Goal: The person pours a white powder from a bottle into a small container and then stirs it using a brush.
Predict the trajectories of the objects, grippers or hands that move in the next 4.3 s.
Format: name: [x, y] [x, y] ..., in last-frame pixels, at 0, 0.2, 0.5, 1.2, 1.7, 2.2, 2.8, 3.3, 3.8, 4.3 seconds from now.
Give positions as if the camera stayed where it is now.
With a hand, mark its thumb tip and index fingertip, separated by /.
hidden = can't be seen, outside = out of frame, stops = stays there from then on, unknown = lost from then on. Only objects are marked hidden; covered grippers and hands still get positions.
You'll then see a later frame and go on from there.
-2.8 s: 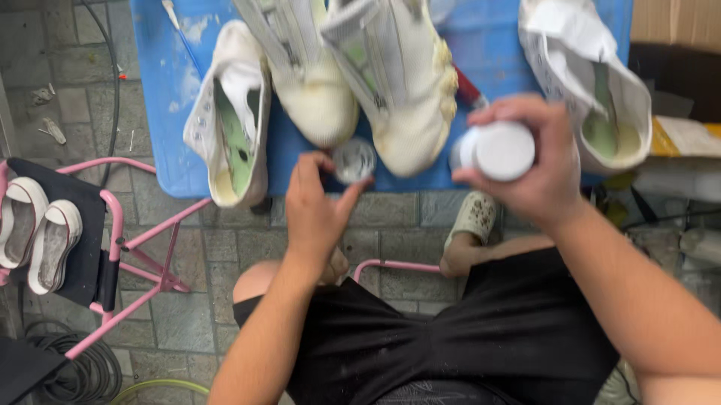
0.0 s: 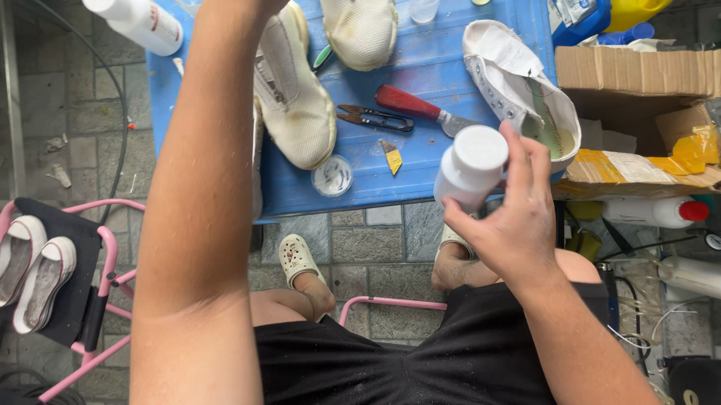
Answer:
white plastic bottle: [469, 172] [469, 208] [480, 229] [481, 205] [465, 179] [465, 176] [469, 184] [435, 219] [441, 58] [449, 68]
white bottle cap: [480, 151] [483, 188] [499, 211] [498, 186] [477, 160] [473, 153] [478, 165] [444, 201] [450, 34] [448, 35]
small clear round container: [331, 175] [331, 175] [331, 175] [331, 175] [331, 175] [340, 189] [384, 185] stops
blue plastic table: [355, 79] [355, 79] [355, 79] [346, 72] [351, 84] [338, 105] stops
right hand: [448, 207]/[505, 128] [453, 241]/[486, 175] [462, 261]/[495, 200] [462, 237]/[497, 175] [447, 212]/[477, 147] [446, 210]/[477, 149] [454, 222]/[479, 158] [436, 256]/[437, 183] [425, 89]/[467, 32] [427, 105]/[465, 41]

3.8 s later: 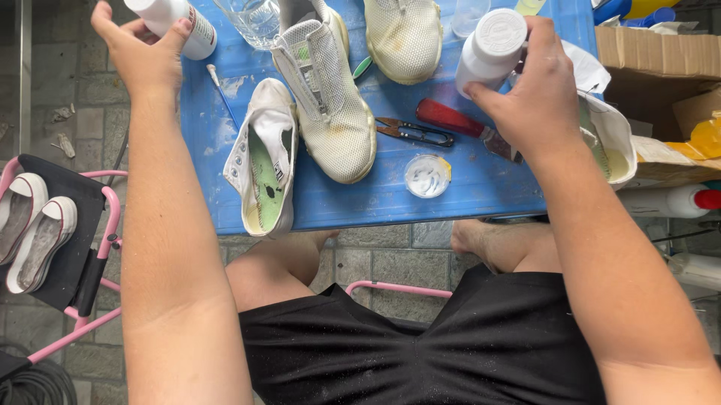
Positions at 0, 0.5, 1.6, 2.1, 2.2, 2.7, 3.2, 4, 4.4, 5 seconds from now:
white plastic bottle: [489, 56] [501, 65] [520, 166] [488, 159] [478, 154] [470, 158] [467, 155] [465, 160] [461, 160] [470, 160]
white bottle cap: [500, 33] [504, 32] [491, 173] [391, 228] [385, 234] hidden hidden hidden hidden hidden
left hand: [186, 31]/[107, 3] [174, 18]/outside [476, 197]/[524, 150] [401, 237]/[403, 203] [417, 235]/[403, 223] [445, 206]/[405, 165] stops
right hand: [469, 88]/[519, 31] [475, 103]/[521, 38] [480, 210]/[508, 130] [479, 183]/[477, 139] [481, 178]/[465, 142] [483, 168]/[445, 149] [468, 157]/[435, 157] [468, 161]/[435, 163] [463, 164]/[433, 165] [470, 163]/[439, 161]

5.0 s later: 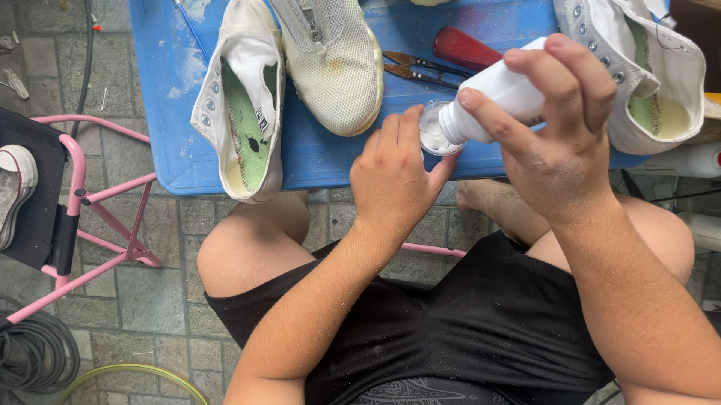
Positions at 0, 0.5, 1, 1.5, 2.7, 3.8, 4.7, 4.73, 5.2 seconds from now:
white plastic bottle: [498, 99] [495, 102] [493, 101] [496, 100] [496, 98] [556, 143] [695, 176] [691, 190] outside
white bottle cap: hidden hidden hidden hidden hidden [548, 105] [707, 144] [704, 151] hidden
left hand: [457, 153]/[416, 105] [458, 154]/[416, 107] [450, 152]/[415, 115] [450, 151]/[413, 119] [449, 153]/[415, 121] [584, 94]/[568, 68] outside outside [582, 187]/[678, 153]
right hand: [496, 104]/[460, 101] [493, 107]/[458, 105] [496, 107]/[459, 102] [499, 108]/[464, 102] [497, 106]/[465, 98] [479, 187]/[544, 93] [628, 257]/[648, 106] [625, 258]/[654, 108] outside

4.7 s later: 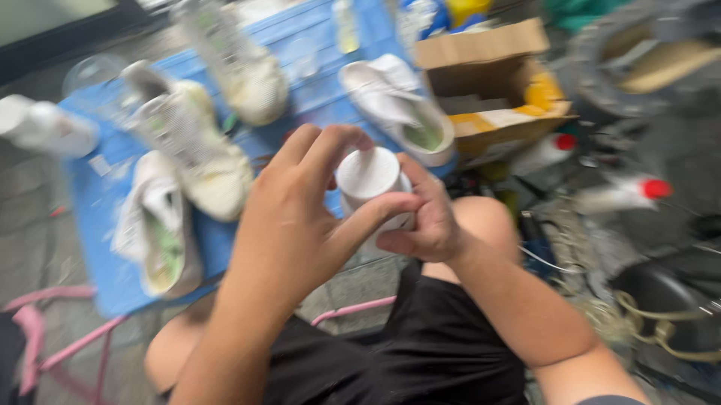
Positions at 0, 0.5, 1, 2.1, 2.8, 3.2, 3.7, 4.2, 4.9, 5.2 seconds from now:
white plastic bottle: [376, 194] outside hidden hidden hidden hidden hidden hidden hidden hidden
white bottle with red label: [54, 128] [54, 128] [54, 128] [261, 211] [322, 165] [302, 170] stops
white bottle cap: [13, 115] [13, 115] [13, 115] [217, 213] [268, 160] [247, 186] [222, 240] [195, 239] [191, 237] [189, 236]
left hand: [404, 197]/[365, 141] [320, 212]/[350, 179] [24, 198]/outside [248, 240]/[215, 176] [312, 184]/[303, 135] [296, 192]/[283, 160] [230, 214]/[254, 222] [195, 216]/[236, 220] [182, 217]/[227, 218] [176, 218]/[225, 218]
right hand: [381, 243]/[373, 154] outside [571, 98]/[607, 62] [303, 252]/[276, 195] [335, 197]/[322, 148] [325, 199]/[302, 149] [329, 193]/[292, 158] [331, 189]/[293, 165] stops

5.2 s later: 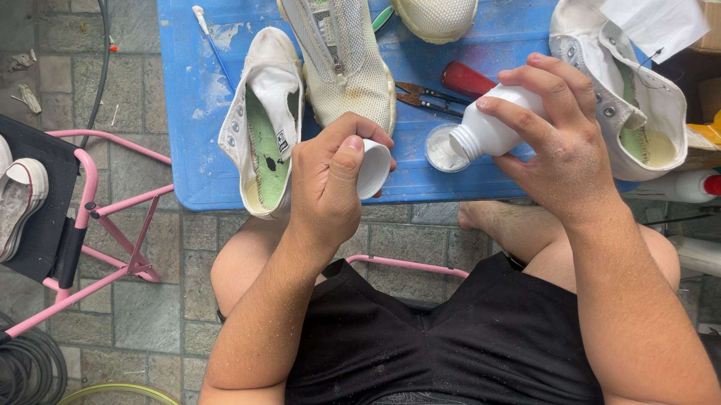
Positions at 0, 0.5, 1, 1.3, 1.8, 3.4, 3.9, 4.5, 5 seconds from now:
white bottle with red label: [498, 121] [500, 123] [501, 123] [504, 123] [500, 125] [565, 151] outside hidden hidden
white bottle cap: [372, 169] [372, 167] [383, 148] [399, 117] [419, 120] [542, 121] outside hidden hidden
left hand: [354, 136]/[387, 150] [351, 135]/[387, 146] [373, 134]/[389, 116] [407, 131]/[398, 94] [431, 139]/[420, 93] [528, 137]/[579, 93] outside [138, 73]/[137, 65] [209, 43]/[193, 56]
right hand: [491, 150]/[481, 108] [491, 151]/[484, 107] [489, 148]/[487, 107] [487, 158]/[495, 104] [489, 152]/[486, 109] [501, 179]/[541, 110] outside outside unknown

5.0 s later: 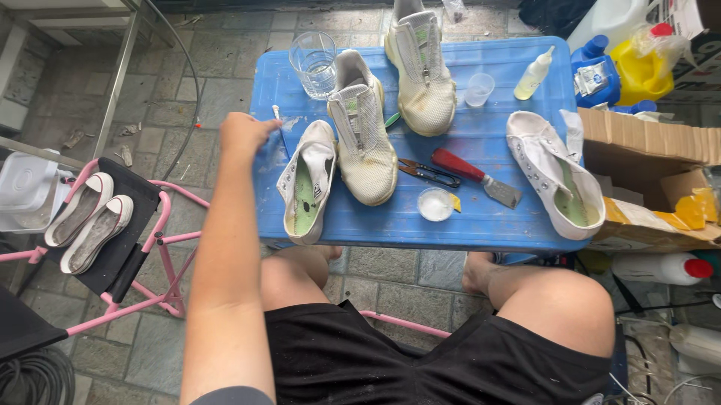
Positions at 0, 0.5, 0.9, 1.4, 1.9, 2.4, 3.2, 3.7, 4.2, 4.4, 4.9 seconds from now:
thin blue paintbrush: [283, 135] [277, 120] [437, 273] [535, 249] [557, 249] [537, 260] [470, 208] [468, 216] [459, 212] [472, 205] [471, 215]
left hand: [275, 124]/[262, 132] [271, 115]/[278, 118] [409, 254]/[419, 251] [321, 279]/[325, 271] [255, 271]/[264, 284] [410, 257]/[396, 201] [445, 232]/[427, 183] [445, 232]/[427, 184] stops

